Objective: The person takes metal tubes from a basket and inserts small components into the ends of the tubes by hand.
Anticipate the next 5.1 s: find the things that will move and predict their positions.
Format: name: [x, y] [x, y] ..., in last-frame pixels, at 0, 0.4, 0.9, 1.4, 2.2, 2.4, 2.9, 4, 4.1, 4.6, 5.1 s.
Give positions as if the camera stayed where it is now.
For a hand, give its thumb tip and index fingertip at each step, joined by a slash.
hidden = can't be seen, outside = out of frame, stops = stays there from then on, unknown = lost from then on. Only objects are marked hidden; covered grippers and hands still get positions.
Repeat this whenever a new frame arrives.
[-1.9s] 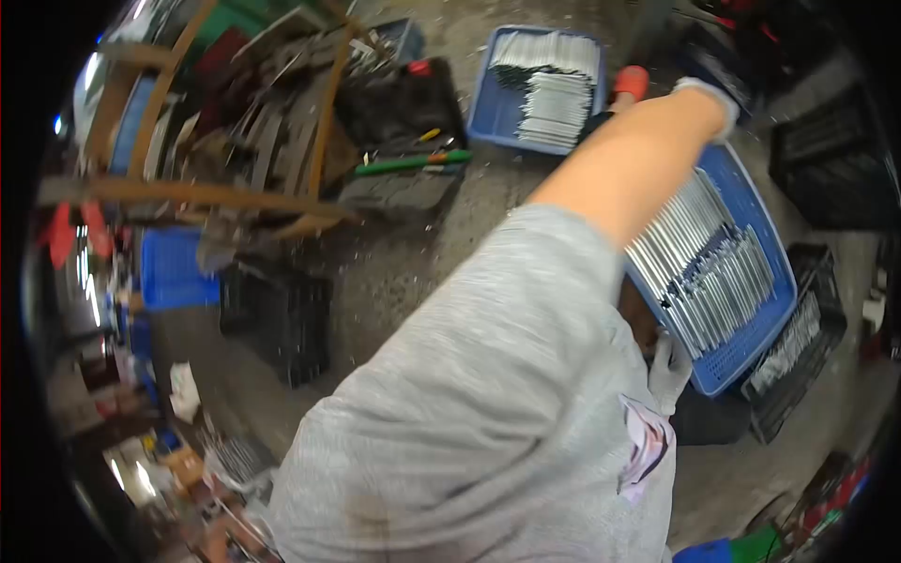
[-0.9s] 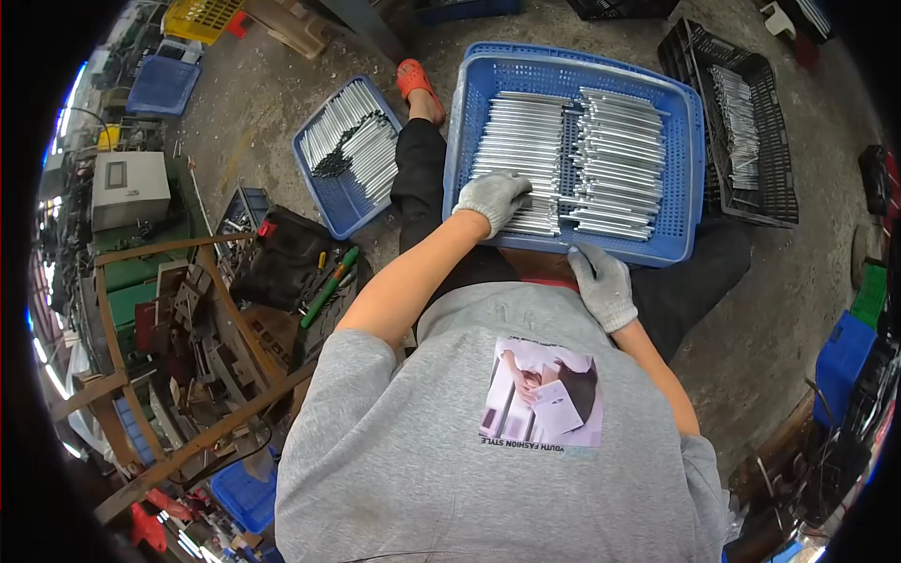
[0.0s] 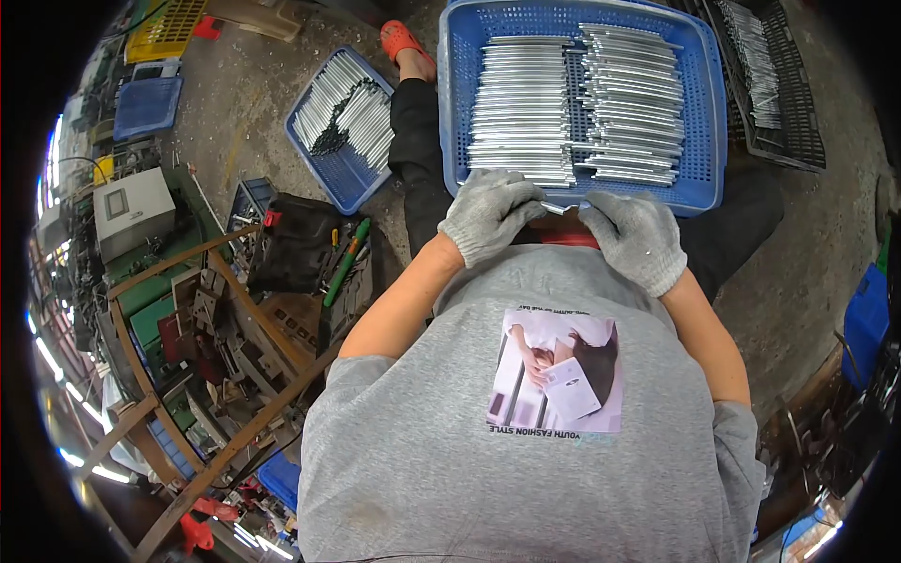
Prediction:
small blue hand tool with bent metal tip: [580, 205] [571, 216] [569, 217] [570, 206] [591, 207] [593, 208] [579, 225] [574, 221] [571, 233] [596, 208] [592, 215]
bunch of silver metal tubes: [535, 203] [525, 204] [523, 206] [521, 196] [521, 186] [520, 195] [522, 220] [522, 229] [522, 229] [528, 177] [533, 175]
left hand: [538, 208]/[537, 202] [533, 211]/[534, 197] [531, 218]/[535, 203] [532, 205]/[535, 188] [521, 188]/[535, 175] [525, 194]/[540, 180] [532, 216]/[541, 205] [529, 222]/[542, 207] [529, 223]/[542, 208] [526, 181]/[524, 172] [530, 183]/[529, 176]
right hand: [590, 212]/[592, 208] [582, 225]/[583, 225] [583, 224]/[582, 222] [580, 216]/[582, 215] [598, 214]/[601, 213] [599, 217]/[600, 211] [589, 231]/[590, 227] [583, 231]/[586, 229] [583, 236]/[585, 232] [602, 214]/[602, 211] [598, 221]/[600, 220]

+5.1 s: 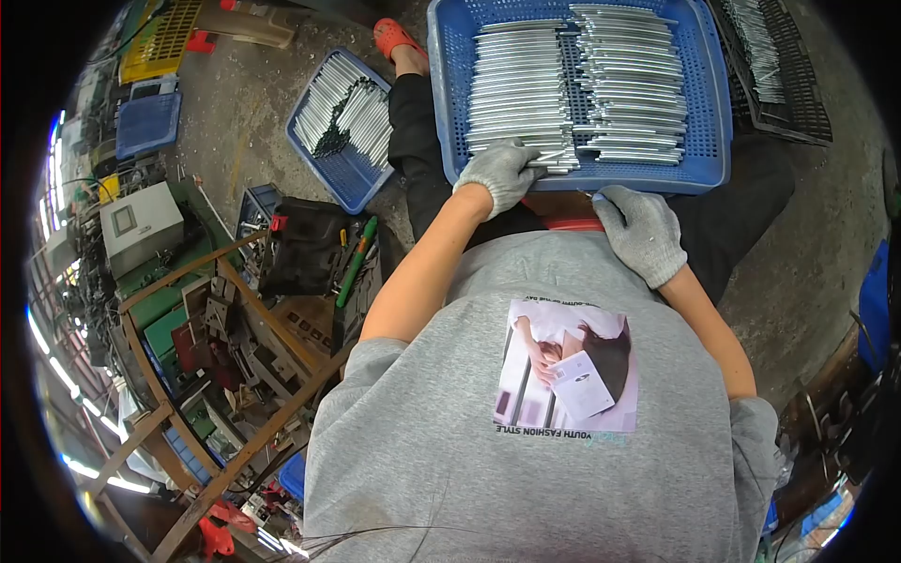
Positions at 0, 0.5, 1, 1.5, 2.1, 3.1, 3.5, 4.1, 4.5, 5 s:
small blue hand tool with bent metal tip: [595, 197] [592, 194] [584, 198] [580, 207] [578, 207] [591, 190] [587, 194] [577, 210] stops
bunch of silver metal tubes: [534, 160] [525, 182] [530, 198] [529, 203] [528, 202] [530, 138] [521, 189] [526, 201] stops
left hand: [531, 169]/[530, 161] [517, 189]/[533, 166] [523, 206]/[542, 186] [523, 208]/[540, 188] [523, 203]/[540, 184] [516, 142]/[529, 124] [518, 189]/[542, 171] [527, 202]/[543, 184] stops
right hand: [603, 202]/[605, 201] [601, 200]/[602, 193] [595, 202]/[600, 205] [592, 211]/[594, 212] [588, 215]/[587, 215] [597, 198]/[600, 192] [597, 199]/[598, 192] [587, 211]/[591, 214] [590, 214]/[590, 215] [581, 216]/[580, 214]

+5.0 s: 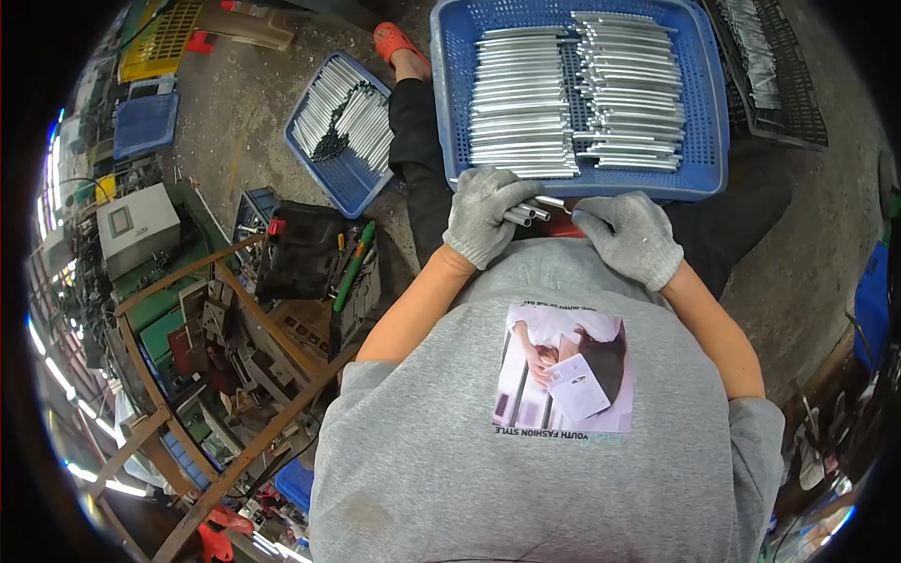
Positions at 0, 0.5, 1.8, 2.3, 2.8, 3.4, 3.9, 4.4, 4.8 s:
small blue hand tool with bent metal tip: [573, 213] [601, 181] [601, 161] [580, 191] [580, 195] [571, 211] [598, 195] stops
bunch of silver metal tubes: [525, 210] [529, 65] [521, 151] [517, 190] [517, 209] [513, 214] [523, 158] stops
left hand: [529, 211]/[541, 190] [522, 75]/[532, 61] [515, 154]/[533, 138] [523, 191]/[534, 174] [516, 206]/[535, 183] [515, 213]/[531, 190] [516, 173]/[521, 156] stops
right hand: [582, 223]/[581, 221] [607, 185]/[606, 176] [609, 170]/[603, 154] [594, 199]/[590, 185] [596, 202]/[593, 194] [584, 213]/[584, 212] [602, 204]/[605, 195] stops

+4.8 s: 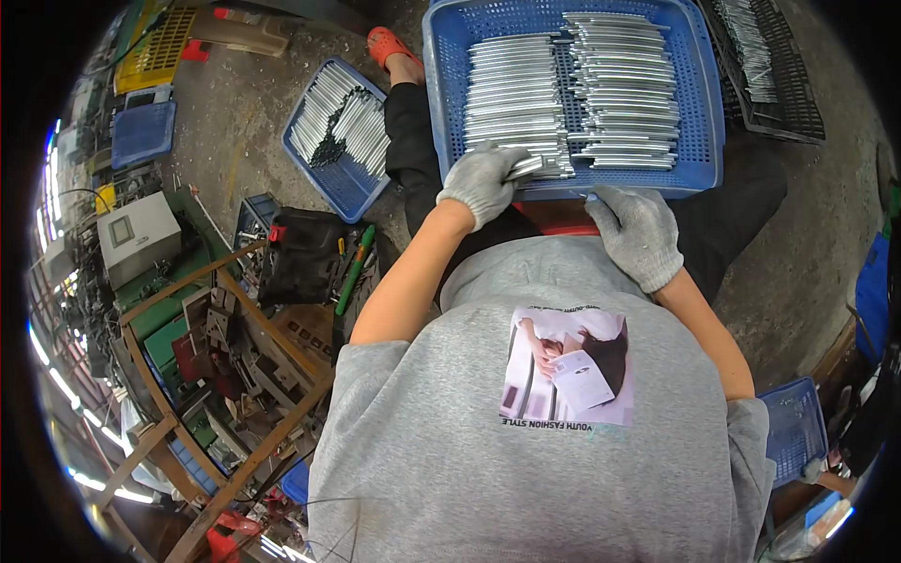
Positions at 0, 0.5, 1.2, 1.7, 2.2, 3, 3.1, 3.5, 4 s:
small blue hand tool with bent metal tip: [590, 197] [582, 205] [578, 206] [574, 209] [590, 184] [588, 194] [589, 194] [582, 203] [575, 219]
bunch of silver metal tubes: [522, 166] [513, 199] [516, 218] [513, 219] [516, 169] [522, 171] [520, 173] [513, 190] [518, 210]
left hand: [510, 176]/[518, 165] [506, 207]/[526, 189] [513, 214]/[530, 196] [505, 220]/[528, 202] [510, 182]/[518, 168] [522, 187]/[529, 178] [516, 189]/[527, 177] [512, 196]/[526, 183] [521, 209]/[533, 196]
right hand: [595, 207]/[598, 197] [592, 214]/[592, 202] [590, 213]/[592, 217] [588, 211]/[592, 216] [595, 190]/[596, 185] [596, 202]/[596, 193] [596, 201]/[596, 192] [591, 209]/[591, 199] [589, 209]/[593, 209]

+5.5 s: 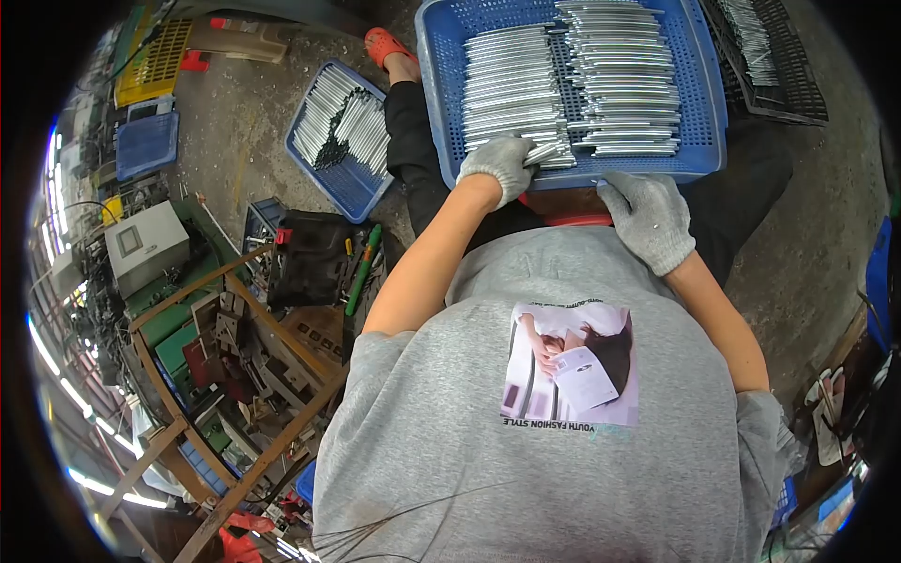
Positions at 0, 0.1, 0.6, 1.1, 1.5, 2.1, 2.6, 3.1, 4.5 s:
small blue hand tool with bent metal tip: [600, 182] [599, 183] [598, 185] [581, 202] [577, 208] [579, 191] [597, 173] [602, 181] [587, 192]
bunch of silver metal tubes: [536, 152] [535, 153] [525, 162] [518, 191] [521, 203] [518, 206] [522, 159] [536, 152] [522, 203]
left hand: [523, 166]/[524, 158] [520, 169]/[523, 160] [518, 183]/[533, 170] [514, 200]/[530, 181] [519, 205]/[534, 187] [517, 207]/[532, 189] [520, 172]/[524, 162] [517, 173]/[531, 166] [517, 208]/[535, 186]
right hand: [609, 187]/[612, 191] [607, 189]/[612, 193] [605, 193]/[604, 185] [593, 202]/[592, 196] [589, 213]/[589, 206] [587, 201]/[588, 200] [602, 185]/[602, 182] [608, 190]/[610, 184] [597, 196]/[601, 201]

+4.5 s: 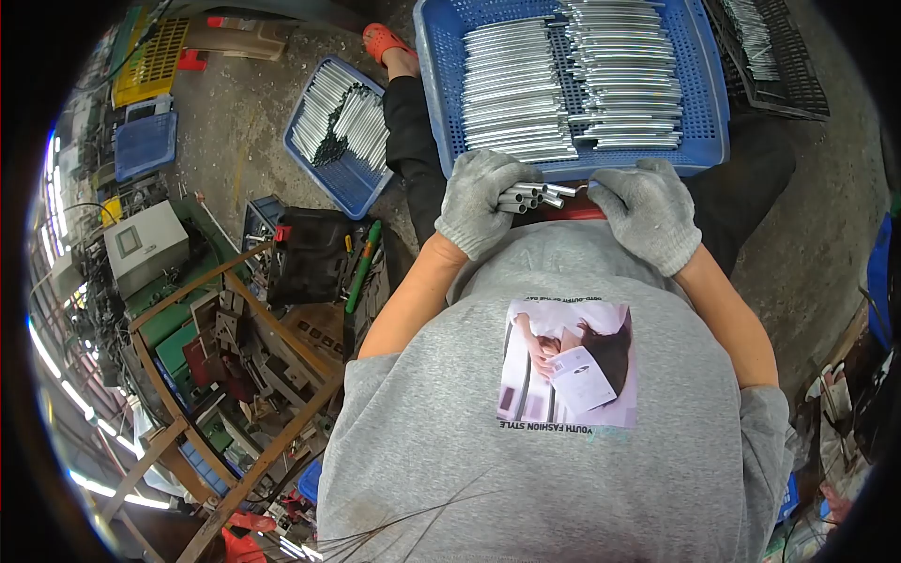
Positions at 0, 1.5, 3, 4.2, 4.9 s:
small blue hand tool with bent metal tip: [590, 184] [633, 193] hidden [569, 191] [567, 190]
bunch of silver metal tubes: [524, 196] [583, 121] hidden hidden hidden
left hand: [519, 201]/[537, 178] [578, 130]/[580, 120] [518, 140]/[512, 120] [519, 197]/[526, 183] [517, 204]/[528, 186]
right hand: [601, 188]/[604, 194] [637, 206]/[632, 193] [636, 134]/[638, 127] [583, 195]/[581, 185] [582, 194]/[582, 189]

